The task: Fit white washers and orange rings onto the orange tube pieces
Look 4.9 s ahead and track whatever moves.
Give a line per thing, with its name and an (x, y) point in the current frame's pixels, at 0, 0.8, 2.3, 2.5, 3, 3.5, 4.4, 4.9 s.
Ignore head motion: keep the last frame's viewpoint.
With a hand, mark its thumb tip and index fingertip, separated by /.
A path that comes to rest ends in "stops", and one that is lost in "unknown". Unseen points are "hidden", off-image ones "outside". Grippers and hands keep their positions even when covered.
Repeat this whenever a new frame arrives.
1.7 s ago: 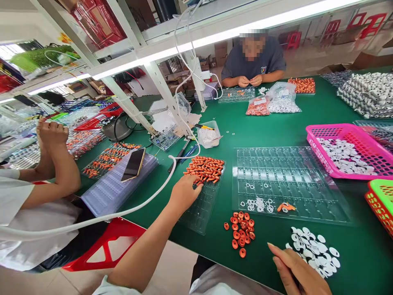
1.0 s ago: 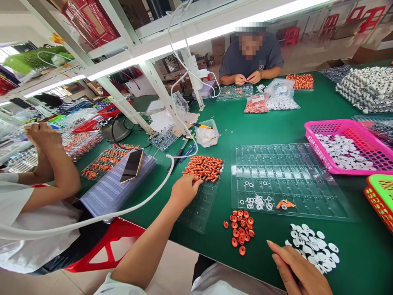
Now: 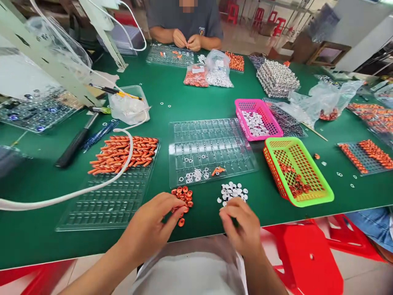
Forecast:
orange tube piece with yellow tip: (220, 170) (218, 172) (230, 217) (224, 221) (221, 222) (218, 225) (218, 226) hidden
small white washer: hidden hidden (219, 214) (215, 219) (212, 219) (209, 222) (208, 226) (221, 228)
left hand: (181, 211)/(185, 210) (208, 189)/(213, 177) (217, 217)/(221, 216) (215, 222)/(218, 221) (209, 221)/(213, 223) (203, 222)/(206, 229) (205, 221)/(204, 230) (193, 171)/(195, 174)
right hand: (225, 214)/(220, 214) (222, 168)/(217, 170) (239, 217)/(232, 211) (219, 239)/(218, 214) (218, 224)/(215, 225) (215, 224)/(213, 227) (215, 229)/(211, 229) (227, 231)/(224, 231)

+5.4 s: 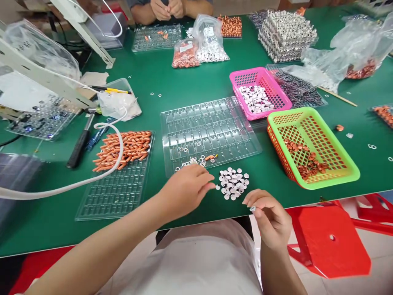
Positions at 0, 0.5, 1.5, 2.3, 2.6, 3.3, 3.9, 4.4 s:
small white washer: (252, 209) (246, 206) (203, 214) (196, 202) (196, 205) (195, 201) (194, 204) (197, 201)
left hand: (211, 184)/(212, 182) (221, 178)/(223, 179) (203, 203)/(209, 197) (196, 204)/(200, 201) (195, 206)/(200, 205) (195, 202)/(194, 200) (195, 204)/(194, 203) (195, 203)/(198, 200)
right hand: (256, 209)/(255, 212) (250, 206)/(249, 208) (211, 217)/(206, 219) (202, 202)/(201, 209) (201, 203)/(202, 209) (205, 206)/(202, 197) (202, 207)/(199, 199) (200, 212)/(198, 197)

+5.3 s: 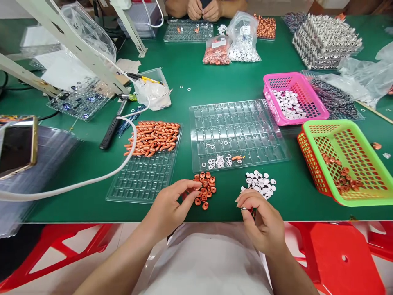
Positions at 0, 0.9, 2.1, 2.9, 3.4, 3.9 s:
orange tube piece with yellow tip: hidden hidden (239, 200) (234, 197) (233, 201) (233, 195)
small white washer: (243, 208) (236, 212) (235, 199) (232, 197) stops
left hand: (197, 192)/(201, 187) (224, 182)/(225, 183) (231, 200)/(240, 198) (228, 199)/(235, 195) (229, 205)/(236, 200) (228, 204)/(234, 199)
right hand: (245, 210)/(243, 212) (240, 215)/(236, 213) (240, 200)/(240, 206) (237, 196)/(237, 203) (233, 201)/(236, 203) (236, 203)/(235, 203)

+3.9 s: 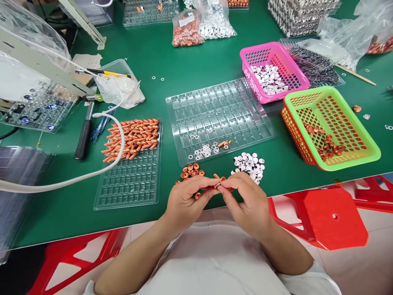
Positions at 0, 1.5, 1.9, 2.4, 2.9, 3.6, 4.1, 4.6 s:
left hand: (216, 191)/(221, 185) (215, 187)/(221, 182) (216, 191)/(219, 184) (210, 180)/(211, 178) (219, 187)/(218, 184) (216, 187)/(217, 184) stops
right hand: (224, 188)/(221, 189) (221, 181)/(222, 186) (218, 183)/(223, 185) (218, 196)/(215, 182) (223, 191)/(219, 183) (222, 188)/(217, 182) (221, 192)/(214, 187) (223, 192)/(214, 184)

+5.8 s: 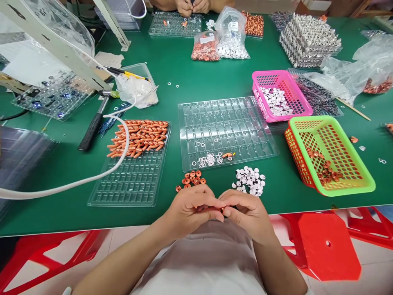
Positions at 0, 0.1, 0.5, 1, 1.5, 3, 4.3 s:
orange tube piece with yellow tip: (223, 211) (222, 212) (222, 214) (225, 194) (227, 195) (228, 205) (233, 208)
small white washer: hidden hidden hidden (219, 189) (221, 193) (225, 196) hidden
left hand: (225, 217)/(227, 209) (226, 219)/(227, 212) (226, 219)/(229, 216) (220, 192)/(221, 189) (221, 192)/(222, 192) (224, 200)/(229, 195) (227, 211)/(239, 205)
right hand: (225, 212)/(218, 208) (224, 213)/(219, 210) (223, 216)/(219, 214) (223, 201)/(221, 192) (226, 199)/(225, 189) (228, 194)/(227, 203) (230, 208)/(225, 207)

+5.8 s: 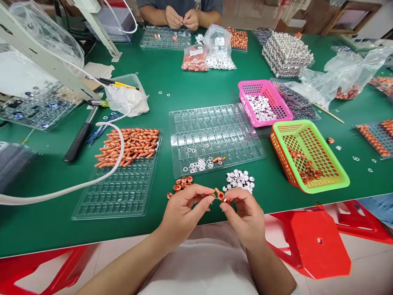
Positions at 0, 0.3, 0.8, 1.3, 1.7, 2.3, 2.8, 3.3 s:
orange tube piece with yellow tip: (220, 196) (225, 202) (219, 207) (216, 196) (216, 193) (214, 194) (217, 196) (218, 198)
left hand: (213, 198)/(215, 195) (214, 207)/(217, 205) (217, 209)/(224, 205) (216, 199)/(217, 195) (218, 196)/(217, 190) (210, 201)/(220, 196) (215, 200)/(217, 194) (216, 199)/(219, 196)
right hand: (225, 205)/(227, 200) (233, 206)/(229, 201) (226, 209)/(222, 206) (222, 207)/(223, 201) (224, 204)/(222, 203) (209, 206)/(218, 206) (222, 202)/(219, 202) (224, 209)/(219, 204)

